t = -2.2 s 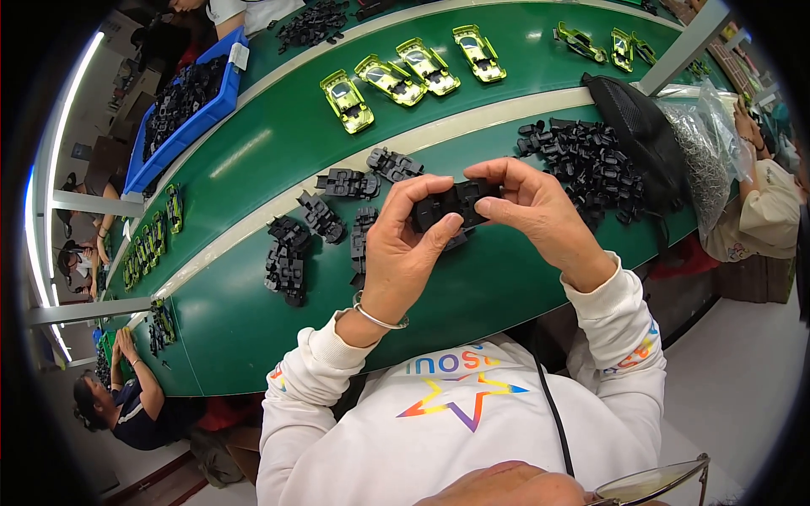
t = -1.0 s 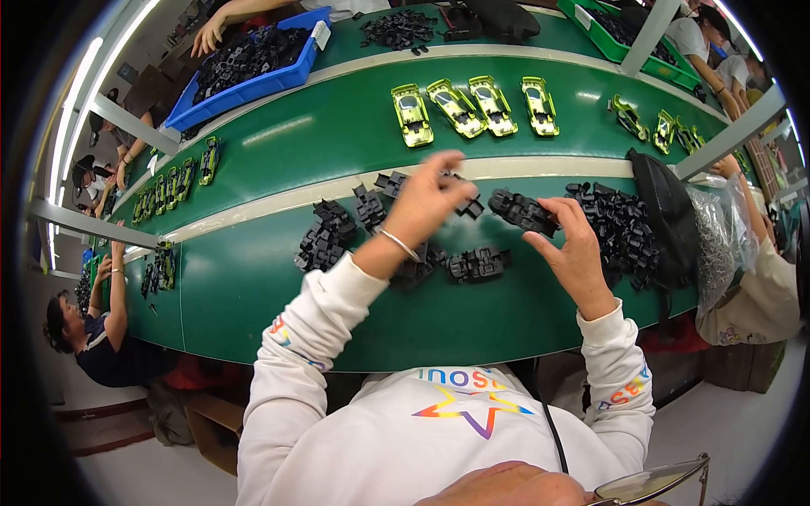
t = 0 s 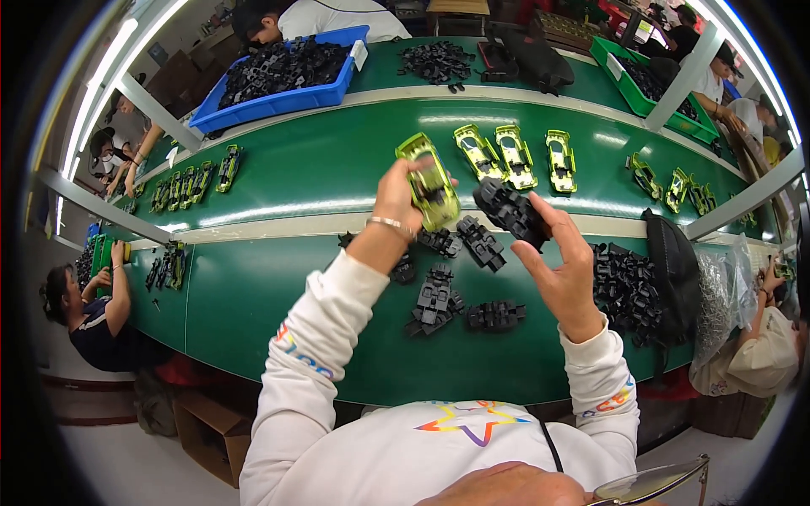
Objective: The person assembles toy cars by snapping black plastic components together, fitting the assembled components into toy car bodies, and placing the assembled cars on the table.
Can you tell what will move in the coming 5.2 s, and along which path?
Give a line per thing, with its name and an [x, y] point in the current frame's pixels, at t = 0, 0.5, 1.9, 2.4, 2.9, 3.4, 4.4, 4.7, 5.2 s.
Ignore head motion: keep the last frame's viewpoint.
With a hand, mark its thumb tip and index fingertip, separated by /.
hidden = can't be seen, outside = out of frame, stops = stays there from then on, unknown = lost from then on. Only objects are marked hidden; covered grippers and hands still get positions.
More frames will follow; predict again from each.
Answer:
lime green toy car body: [428, 181] [461, 246] [463, 251] [459, 252] [453, 256] [458, 275] [381, 163] [386, 143] [380, 143]
black plastic car interior: [511, 213] [485, 260] [483, 259] [476, 256] [468, 263] [459, 284] [393, 168] [398, 140] [396, 143]
black plastic car interior: [481, 243] [481, 243] [481, 243] [481, 243] [481, 243] [481, 243] [481, 243] [481, 243] [503, 240]
left hand: [414, 158]/[433, 158] [441, 241]/[471, 216] [445, 258]/[467, 221] [446, 257]/[471, 230] [451, 263]/[464, 232] [452, 274]/[448, 222] [382, 152]/[383, 146] [379, 134]/[372, 130] [379, 133]/[354, 118]
right hand: [516, 247]/[536, 197] [481, 283]/[506, 233] [477, 297]/[500, 243] [472, 300]/[486, 247] [474, 293]/[487, 244] [483, 271]/[482, 229] [520, 241]/[519, 219] [512, 266]/[520, 233] [508, 263]/[516, 232]

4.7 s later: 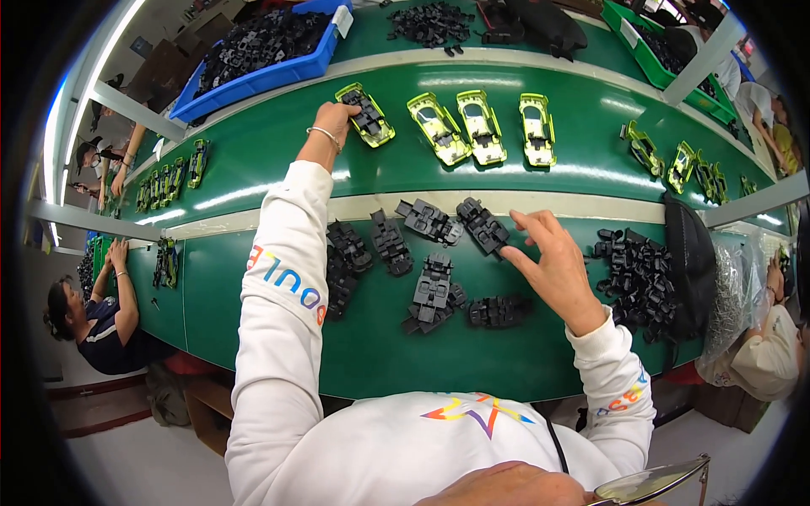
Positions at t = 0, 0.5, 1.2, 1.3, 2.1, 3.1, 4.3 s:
lime green toy car body: [364, 115] [357, 116] [330, 124] stops
lime green toy car body: [439, 129] [439, 129] [425, 123] [427, 127] [429, 228] [380, 122] [370, 115]
lime green toy car body: [481, 128] [481, 128] [481, 128] [481, 128] [481, 128] [481, 128] [432, 122]
black plastic car interior: [364, 113] [361, 117] [347, 129] stops
black plastic car interior: [482, 225] [498, 230] [518, 220] [518, 219] [443, 242] [381, 120] [371, 114]
left hand: [358, 105]/[351, 102] [357, 105]/[329, 90] [389, 109]/[402, 107] [400, 110]/[416, 107] [406, 205]/[441, 174] [375, 105]/[371, 102] [408, 104]/[396, 107]
right hand: [508, 255]/[518, 217] [504, 250]/[514, 214] [502, 244]/[516, 192] [502, 240]/[518, 186] [448, 259]/[462, 196] [513, 248]/[515, 205] [545, 234]/[546, 209]

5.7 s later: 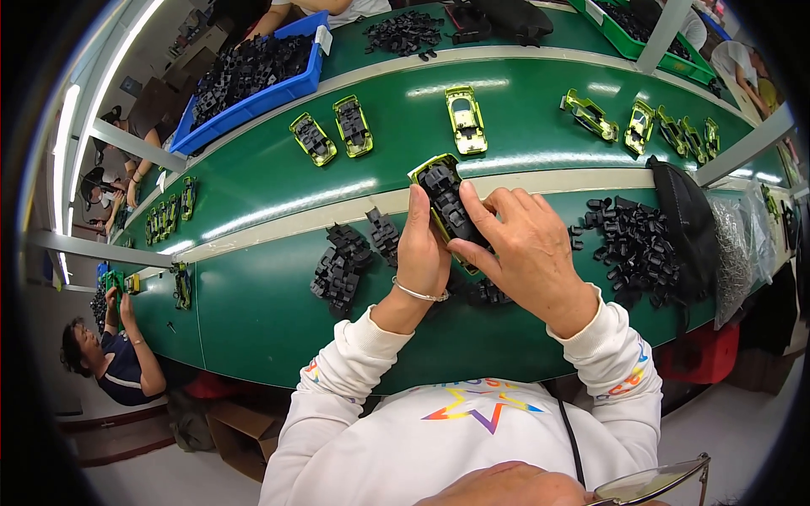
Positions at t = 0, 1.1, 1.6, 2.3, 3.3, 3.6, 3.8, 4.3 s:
lime green toy car body: [447, 210] [414, 123] [394, 113] [350, 122] stops
lime green toy car body: [466, 120] [466, 120] [466, 120] [436, 117] [358, 219] [254, 379] [253, 378] [246, 389]
black plastic car interior: [452, 205] [413, 120] [395, 111] [350, 121] stops
black plastic car interior: [491, 292] [491, 292] [497, 285] [509, 293] hidden hidden hidden hidden
blue bin of black plastic parts: [251, 81] [251, 81] [251, 81] [251, 81] [247, 279] [249, 269] [246, 270] [231, 294]
left hand: [410, 186]/[454, 181] [405, 102]/[405, 102] [382, 101]/[361, 91] [431, 101]/[422, 107] [434, 109]/[426, 88] [398, 154]/[403, 121] [395, 171]/[397, 128] [385, 189]/[392, 148]
right hand: [462, 247]/[466, 185] [521, 221]/[525, 180] [516, 302]/[505, 262] [523, 312]/[518, 269] [385, 253]/[374, 226] [349, 247]/[351, 231] [355, 246]/[353, 236] [327, 281]/[333, 266]

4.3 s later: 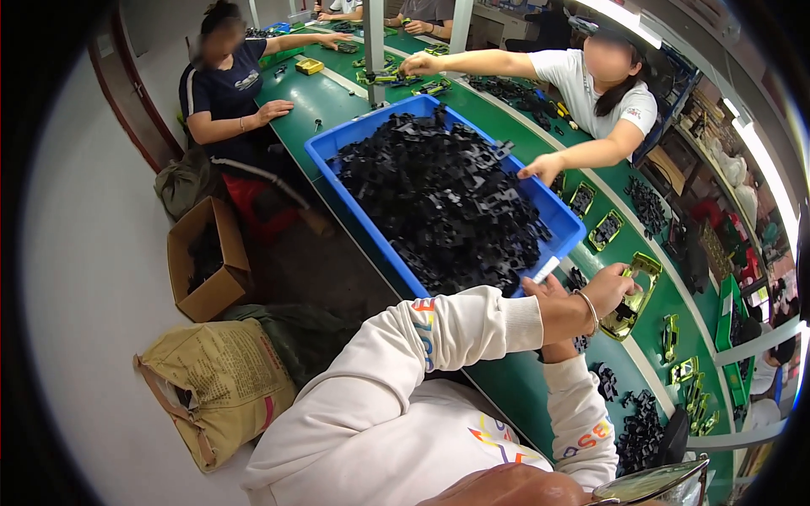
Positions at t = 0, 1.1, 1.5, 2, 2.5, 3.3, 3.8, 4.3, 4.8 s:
lime green toy car body: [630, 296] [613, 286] [617, 303] [626, 289] [636, 293] [630, 302] [585, 229] [637, 235] [637, 235]
lime green toy car body: [668, 339] [668, 339] [668, 339] [668, 339] [668, 339] [668, 339] [649, 314] [623, 281] [551, 277]
black plastic car interior: hidden [612, 367] [652, 317] [638, 292] [646, 296] [642, 299] [586, 228] [637, 234] [637, 234]
black plastic car interior: [628, 308] [628, 308] [628, 308] [628, 308] [628, 308] [628, 308] [628, 308] [628, 308] [605, 307]
blue bin of black plastic parts: [443, 200] [463, 194] stops
left hand: [630, 288]/[637, 275] [606, 261]/[616, 271] [602, 277]/[614, 283] [600, 274]/[618, 280] [608, 278]/[623, 281] [618, 293]/[621, 281] [586, 220]/[580, 205] [638, 270]/[635, 279] [559, 245]/[568, 256]
right hand: [521, 279]/[528, 276] [591, 388]/[610, 363] [618, 337]/[636, 327] [612, 305]/[629, 301] [616, 311]/[633, 302] [622, 318]/[635, 300] [648, 334]/[663, 324] [625, 293]/[640, 282] [591, 326]/[604, 304]

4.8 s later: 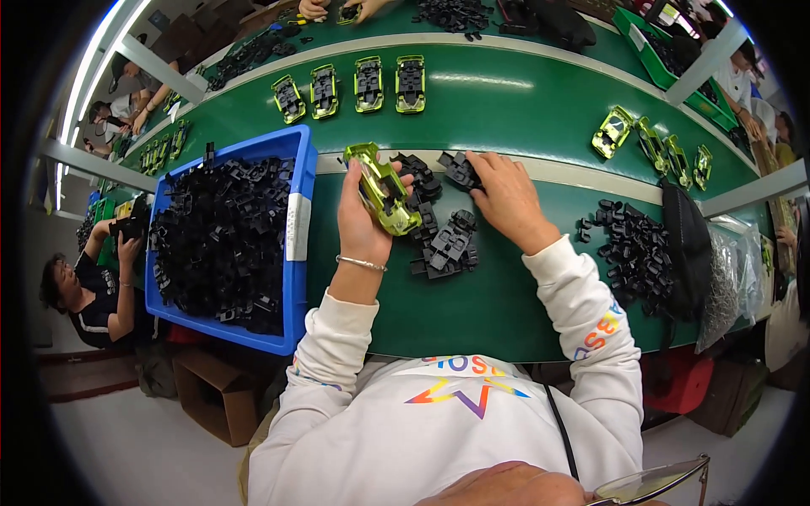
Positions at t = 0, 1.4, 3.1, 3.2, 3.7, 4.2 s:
lime green toy car body: [382, 190] [456, 176] [476, 153] [480, 148] [419, 87] [401, 84]
lime green toy car body: [613, 132] [613, 132] [613, 132] [613, 132] [591, 119] [544, 126]
black plastic car interior: [462, 172] [471, 174] [473, 154] [482, 145] [420, 85] [402, 83]
left hand: [348, 163]/[378, 155] [413, 160]/[463, 154] [463, 172]/[467, 133] [463, 154]/[470, 130] [410, 83]/[401, 71] [446, 89]/[414, 76]
right hand: [478, 189]/[471, 156] [477, 216]/[490, 164] [467, 223]/[479, 162] [474, 206]/[486, 151] [575, 138]/[601, 124] [549, 141]/[573, 110]

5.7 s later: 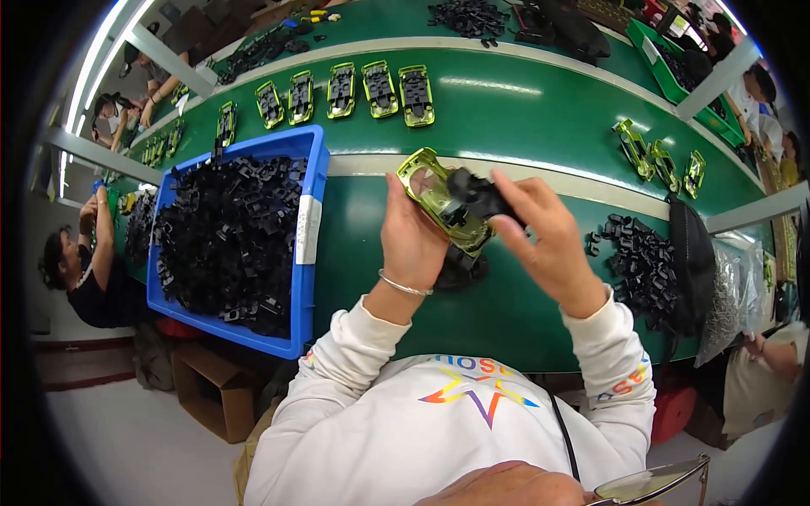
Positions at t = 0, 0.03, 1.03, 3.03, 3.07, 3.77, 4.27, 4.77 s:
lime green toy car body: [444, 201] [448, 201] [469, 195] [470, 101] stops
lime green toy car body: [634, 149] [634, 149] [634, 149] [620, 138] [620, 139] [389, 196] [399, 208] [433, 202]
black plastic car interior: [483, 199] [480, 206] [480, 200] [470, 99] stops
black plastic car interior: [470, 248] [470, 248] [470, 248] [470, 248] [470, 248] [463, 247] [506, 246] [542, 245]
left hand: [384, 175]/[434, 163] [388, 175]/[441, 162] [465, 198]/[477, 167] [437, 183]/[439, 160] [442, 184]/[444, 162] [369, 189]/[397, 181] [389, 198]/[418, 193] [417, 194]/[442, 192]
right hand: [501, 223]/[507, 173] [492, 229]/[502, 178] [494, 238]/[502, 185] [591, 137]/[614, 118] [603, 147]/[624, 130] [468, 262]/[469, 232] [513, 244]/[512, 222] [551, 224]/[541, 216]

